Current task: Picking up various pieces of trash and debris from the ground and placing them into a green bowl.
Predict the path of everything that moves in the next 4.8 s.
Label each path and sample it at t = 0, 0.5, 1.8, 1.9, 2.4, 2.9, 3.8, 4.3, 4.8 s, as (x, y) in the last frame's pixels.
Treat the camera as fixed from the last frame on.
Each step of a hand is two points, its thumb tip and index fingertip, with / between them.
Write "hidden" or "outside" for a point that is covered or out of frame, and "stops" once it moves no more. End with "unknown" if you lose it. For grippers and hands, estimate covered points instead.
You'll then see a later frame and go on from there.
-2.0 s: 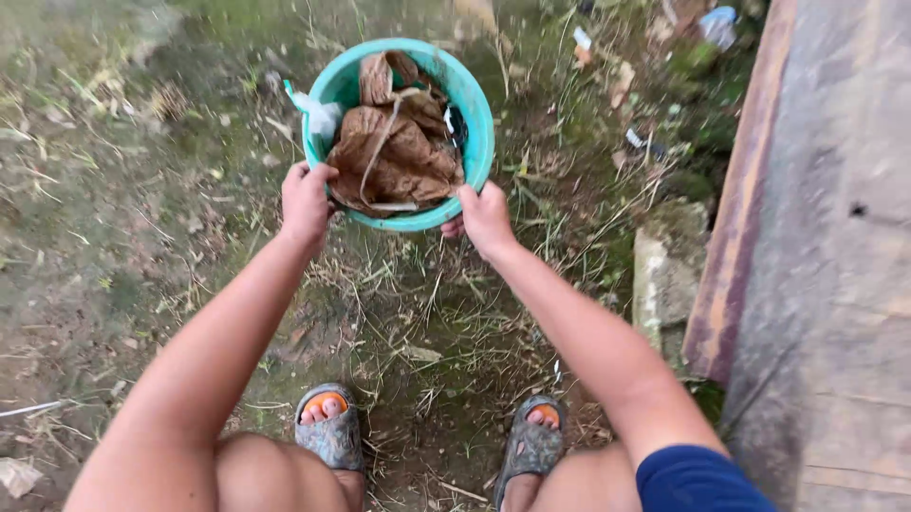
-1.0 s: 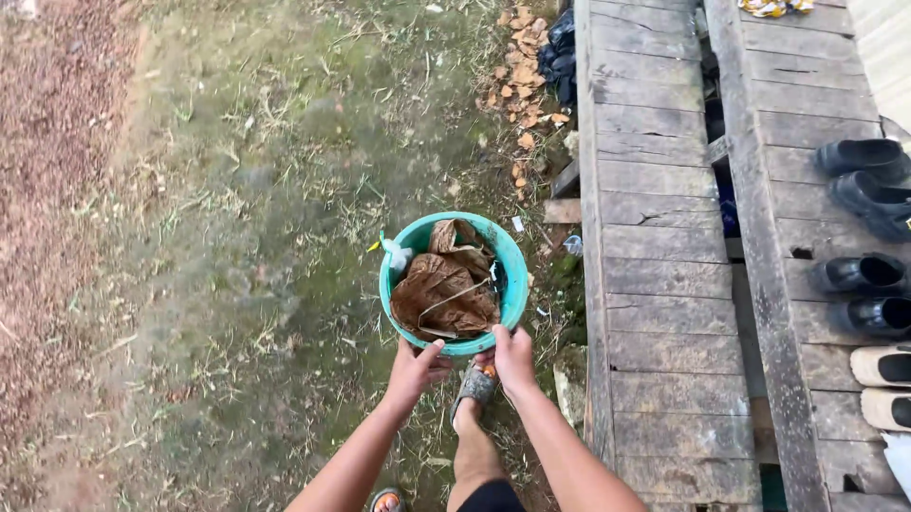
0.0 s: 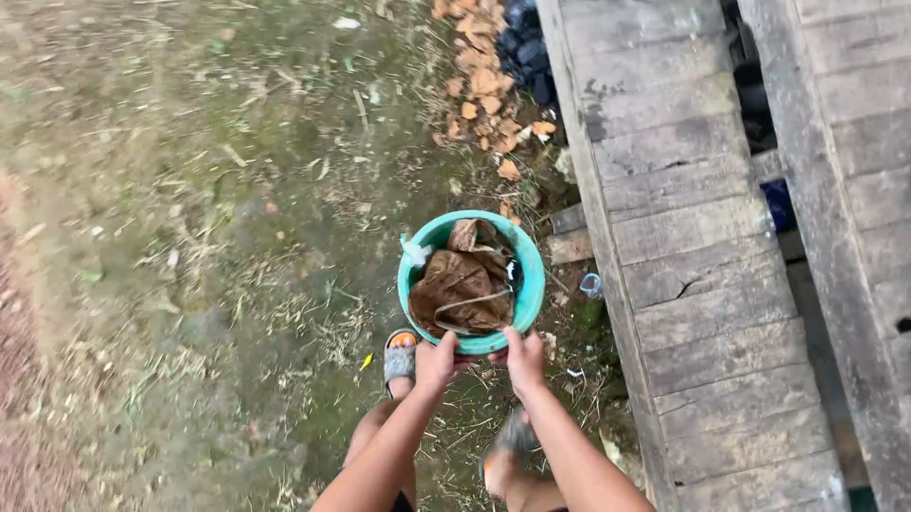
green plastic bowl: (471, 282) (500, 232) (484, 203) (452, 206) (285, 122) outside outside outside outside
clear plastic cup with blue rim: (591, 286) (591, 286) (542, 175) (509, 184) (365, 99) outside outside outside outside
crumpled brown rag: (461, 287) (493, 237) (468, 207) (434, 211) (259, 137) outside outside outside outside
left hand: (451, 334)/(457, 342) (483, 268)/(487, 274) (437, 253)/(445, 262) (398, 259)/(408, 274) (243, 219)/(275, 236) outside outside outside outside
right hand: (509, 328)/(504, 328) (548, 267)/(535, 268) (555, 174)/(562, 156) (547, 166)/(556, 145) (390, 61)/(422, 17) outside outside outside outside

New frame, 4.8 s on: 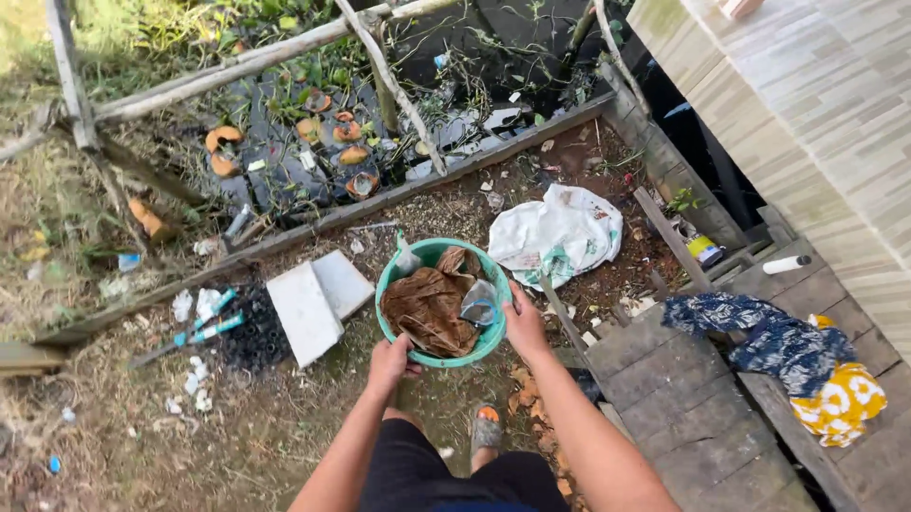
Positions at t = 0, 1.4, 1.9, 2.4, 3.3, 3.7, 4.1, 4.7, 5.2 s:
green plastic bowl: (443, 302) (451, 263) (446, 263) (452, 260) (440, 220) (442, 216) (514, 230) (598, 316) outside
clear plastic cup with blue rim: (480, 303) (469, 272) (463, 272) (469, 269) (465, 224) (477, 222) (556, 243) (628, 358) outside
clear plastic bottle with blue cap: (502, 308) (502, 308) (486, 293) (454, 261) (443, 223) (447, 224) (516, 233) (600, 321) outside
white sack with green print: (555, 236) (555, 236) (555, 236) (555, 236) (526, 213) (539, 195) (615, 242) (582, 404) outside
crumpled brown rag: (428, 309) (443, 264) (438, 265) (438, 255) (423, 220) (416, 218) (481, 224) (575, 288) outside
left hand: (405, 336)/(410, 347) (426, 275)/(429, 282) (422, 275)/(423, 281) (429, 268)/(430, 275) (416, 248)/(420, 256) (410, 254)/(414, 261) (465, 262)/(470, 278) (532, 311)/(528, 321) (565, 501)/(553, 502)
right hand: (504, 301)/(509, 279) (517, 277)/(533, 278) (477, 283)/(490, 274) (497, 254)/(507, 253) (533, 227)/(536, 225) (585, 236)/(586, 235) (658, 296)/(653, 291) (656, 474)/(659, 473) outside

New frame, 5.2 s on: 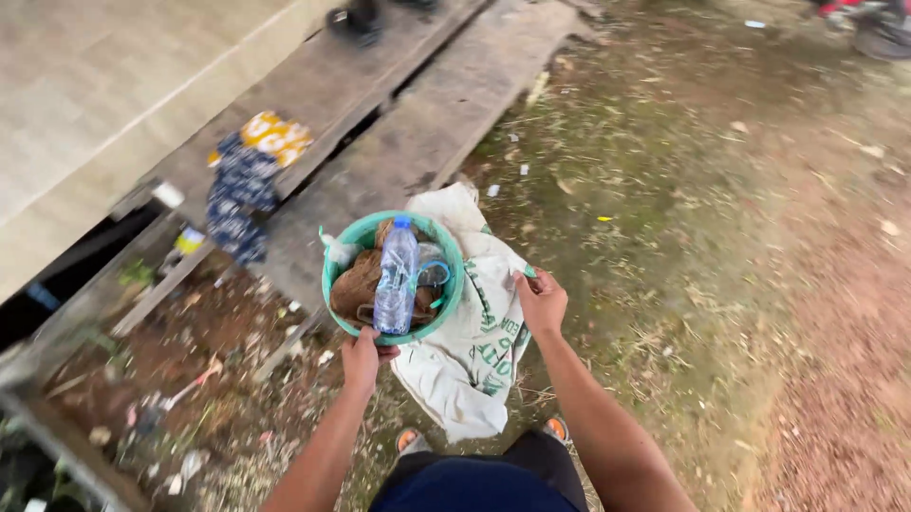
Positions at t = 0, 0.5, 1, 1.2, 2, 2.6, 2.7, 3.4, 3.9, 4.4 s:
green plastic bowl: (393, 277) (612, 253) (731, 209) (758, 179) (890, 131) outside outside outside outside outside
clear plastic cup with blue rim: (431, 266) (651, 256) (767, 223) (792, 196) outside outside outside outside outside outside
clear plastic bottle with blue cap: (396, 277) (609, 254) (727, 211) (753, 181) (882, 135) outside outside outside outside outside
white sack with green print: (470, 316) (682, 327) (807, 291) (847, 262) outside outside outside outside outside outside
crumpled brown rag: (362, 286) (581, 251) (704, 196) (734, 163) (866, 118) outside outside outside outside outside
left hand: (373, 329)/(381, 335) (578, 290)/(582, 300) (688, 222)/(689, 235) (716, 189)/(714, 203) (854, 138)/(852, 151) outside outside outside outside outside
right hand: (518, 274)/(523, 270) (755, 299)/(758, 299) (874, 269)/(899, 274) (910, 249)/outside outside outside outside outside outside outside

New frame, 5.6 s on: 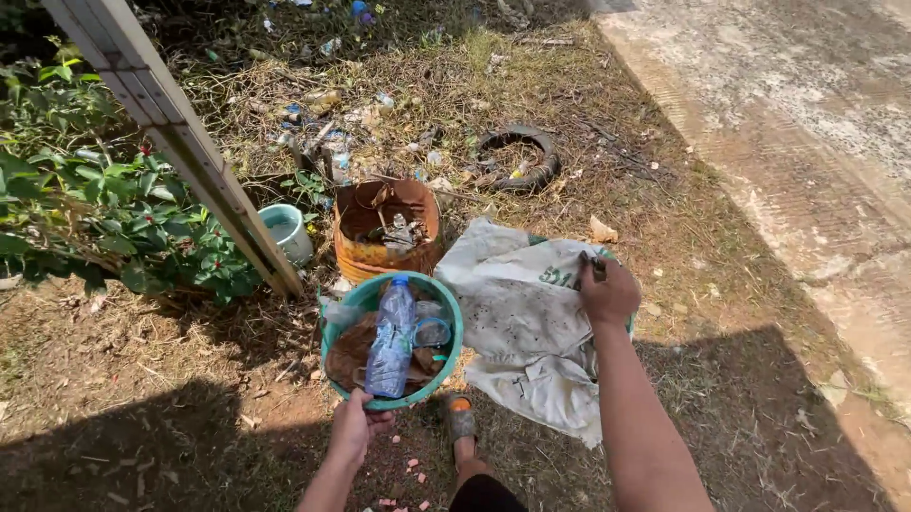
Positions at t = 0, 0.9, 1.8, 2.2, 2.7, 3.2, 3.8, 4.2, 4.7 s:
green plastic bowl: (391, 340) (321, 170) (324, 151) (328, 149) (355, 133) (390, 121) (397, 76) (385, 68) (397, 75)
clear plastic cup with blue rim: (431, 326) (348, 157) (348, 141) (351, 138) (377, 127) (411, 120) hidden hidden hidden
clear plastic bottle with blue cap: (391, 338) (325, 195) (325, 183) (332, 177) (358, 153) (391, 138) (369, 115) hidden hidden
white sack with green print: (527, 320) (420, 159) (424, 194) (429, 232) (405, 225) stops
crumpled brown rag: (356, 354) (295, 181) (300, 159) (306, 159) (334, 140) (368, 125) (392, 209) (402, 245) (402, 245)
left hand: (364, 394)/(379, 400) (307, 205)/(321, 212) (308, 177)/(322, 184) (319, 178)/(332, 182) (339, 160)/(349, 168) (365, 146)/(372, 153) (364, 147)/(369, 150) (344, 150)/(350, 153) (343, 137)/(348, 141)
right hand: (586, 262)/(598, 259) (450, 81)/(456, 76) (393, 95)/(406, 92) (398, 146)/(400, 158) (395, 116)/(383, 138) (419, 110)/(413, 123) (395, 105)/(411, 71) (384, 106)/(387, 66) (409, 78)/(429, 75)

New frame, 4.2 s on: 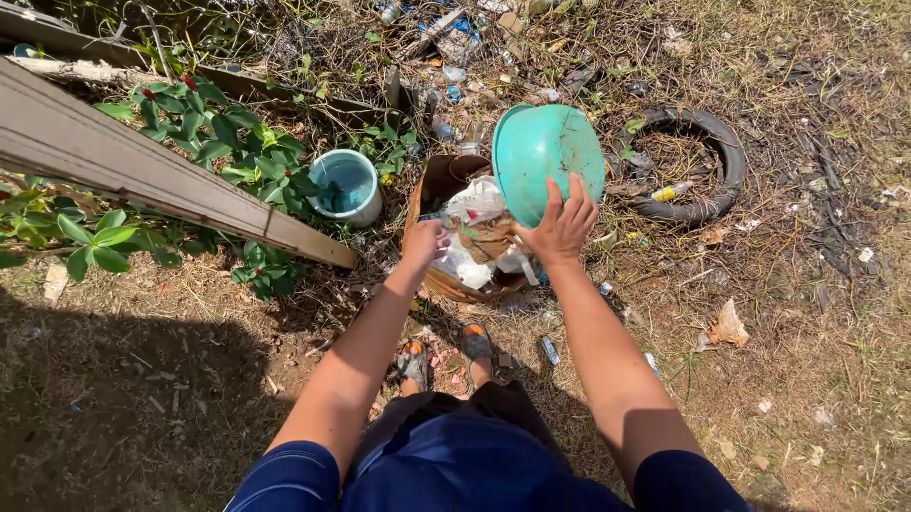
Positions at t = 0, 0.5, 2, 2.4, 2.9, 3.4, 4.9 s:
green plastic bowl: (548, 165) (564, 161) (667, 468) outside outside outside outside
left hand: (436, 224)/(444, 222) (440, 218)/(446, 216) (605, 467)/(584, 463) outside outside outside outside
right hand: (516, 219)/(552, 180) (581, 187)/(619, 181) outside outside outside outside outside

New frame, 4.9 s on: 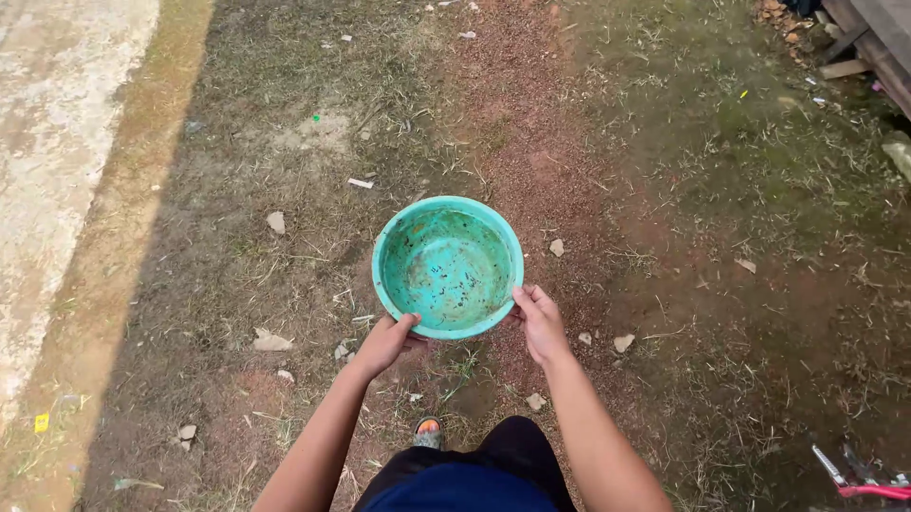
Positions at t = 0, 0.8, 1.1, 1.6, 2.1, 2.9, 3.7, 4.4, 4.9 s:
green plastic bowl: (447, 267) (624, 99) (666, 61) (727, 2) outside outside outside outside outside
left hand: (417, 316)/(426, 329) (589, 127)/(588, 142) (629, 84)/(625, 98) (690, 16)/(685, 32) outside outside outside outside outside
right hand: (520, 290)/(514, 292) (677, 125)/(672, 131) (710, 89)/(705, 95) (765, 26)/(760, 32) outside outside outside outside outside

